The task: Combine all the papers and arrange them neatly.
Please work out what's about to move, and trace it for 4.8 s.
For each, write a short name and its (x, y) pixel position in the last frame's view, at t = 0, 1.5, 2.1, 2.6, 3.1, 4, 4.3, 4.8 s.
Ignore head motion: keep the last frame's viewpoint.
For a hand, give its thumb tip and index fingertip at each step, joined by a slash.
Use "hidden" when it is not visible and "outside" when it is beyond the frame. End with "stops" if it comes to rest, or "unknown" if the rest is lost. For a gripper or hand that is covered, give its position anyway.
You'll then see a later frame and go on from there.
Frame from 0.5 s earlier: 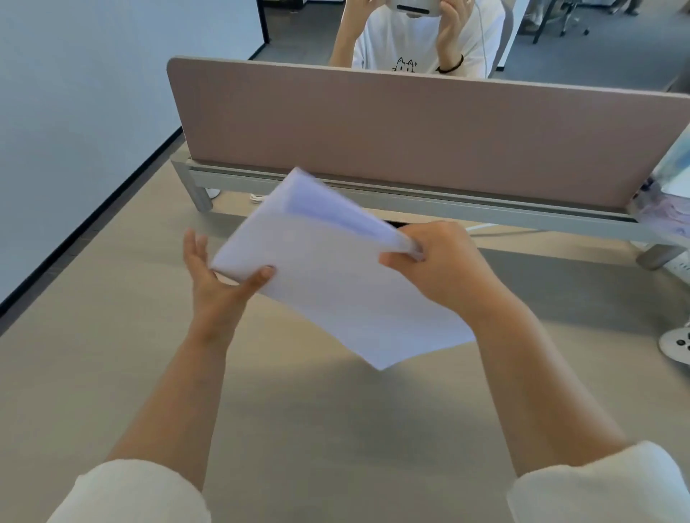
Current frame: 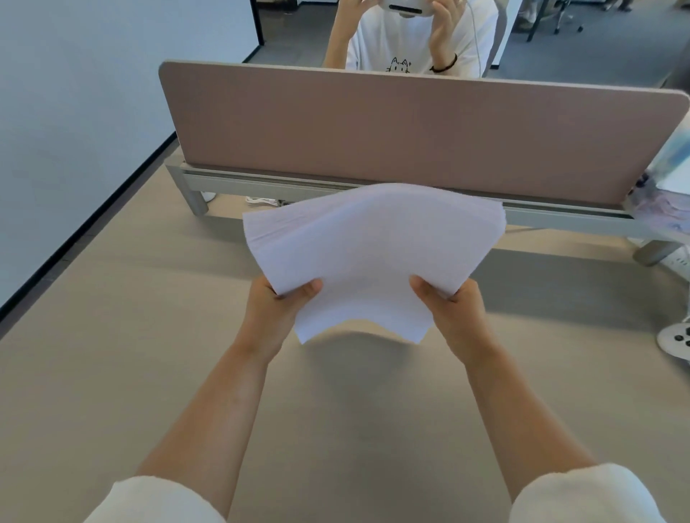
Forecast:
stack of white paper: (369, 262) (372, 274) (373, 273) (374, 273) (372, 276) (380, 258) (383, 267) (376, 264)
left hand: (318, 281)/(320, 265) (291, 205)/(303, 206) (283, 206)/(301, 195) (291, 208)/(298, 214) (300, 205)/(300, 215) (338, 269)/(330, 240) (348, 283)/(344, 261) (347, 286)/(346, 258)
right hand: (409, 277)/(408, 278) (465, 211)/(458, 213) (470, 224)/(464, 210) (473, 219)/(458, 213) (474, 218)/(460, 212) (419, 268)/(429, 269) (408, 281)/(425, 254) (341, 248)/(352, 169)

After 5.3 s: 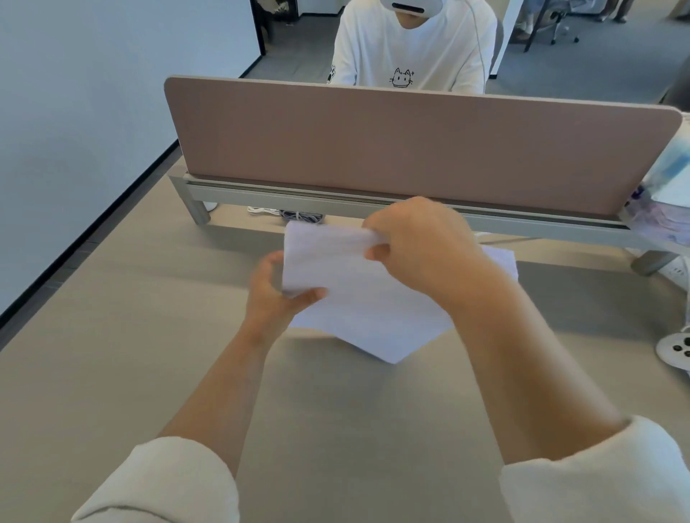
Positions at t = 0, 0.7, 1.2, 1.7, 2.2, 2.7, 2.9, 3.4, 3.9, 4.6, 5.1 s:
stack of white paper: (383, 289) (381, 277) (387, 304) (387, 304) (391, 318) (389, 317) (389, 319) (377, 327) (338, 301) (348, 318) (306, 318)
left hand: (324, 286)/(294, 253) (307, 293)/(305, 277) (322, 316)/(319, 287) (323, 312)/(322, 285) (325, 323)/(328, 300) (324, 318)/(327, 296) (324, 321)/(326, 296) (312, 324)/(316, 303) (292, 309)/(288, 282) (306, 344)/(306, 311) (275, 334)/(273, 314)
right hand: (370, 235)/(365, 234) (441, 291)/(448, 281) (447, 321)/(452, 293) (445, 315)/(457, 294) (451, 325)/(457, 302) (436, 309)/(499, 270) (352, 318)/(364, 240) (383, 297)/(366, 302) (389, 314)/(385, 310) (372, 344)/(382, 321) (334, 330)/(344, 317)

